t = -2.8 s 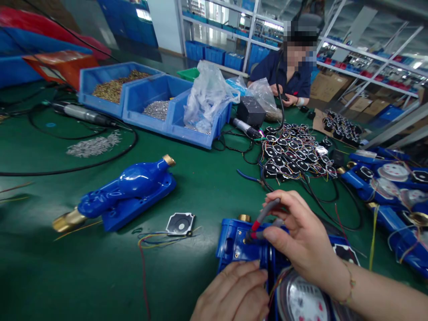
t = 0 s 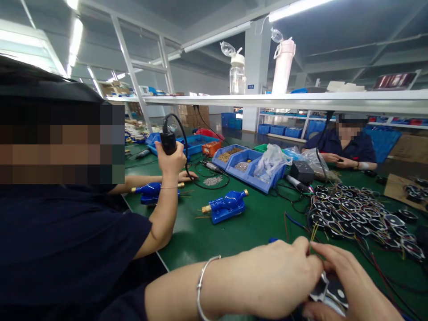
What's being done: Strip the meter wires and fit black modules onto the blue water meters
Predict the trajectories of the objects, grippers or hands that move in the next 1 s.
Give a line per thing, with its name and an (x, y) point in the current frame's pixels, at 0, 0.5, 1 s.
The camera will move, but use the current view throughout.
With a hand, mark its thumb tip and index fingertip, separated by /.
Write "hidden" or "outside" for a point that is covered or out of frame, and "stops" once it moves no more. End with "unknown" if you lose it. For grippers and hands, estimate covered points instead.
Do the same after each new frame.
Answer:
black module with wires: (329, 292) (353, 268) (360, 252)
left hand: (304, 298)/(311, 274) (323, 263)/(355, 243) (308, 262)/(335, 239)
right hand: (319, 289)/(311, 249) (362, 282)/(354, 232) (365, 261)/(353, 235)

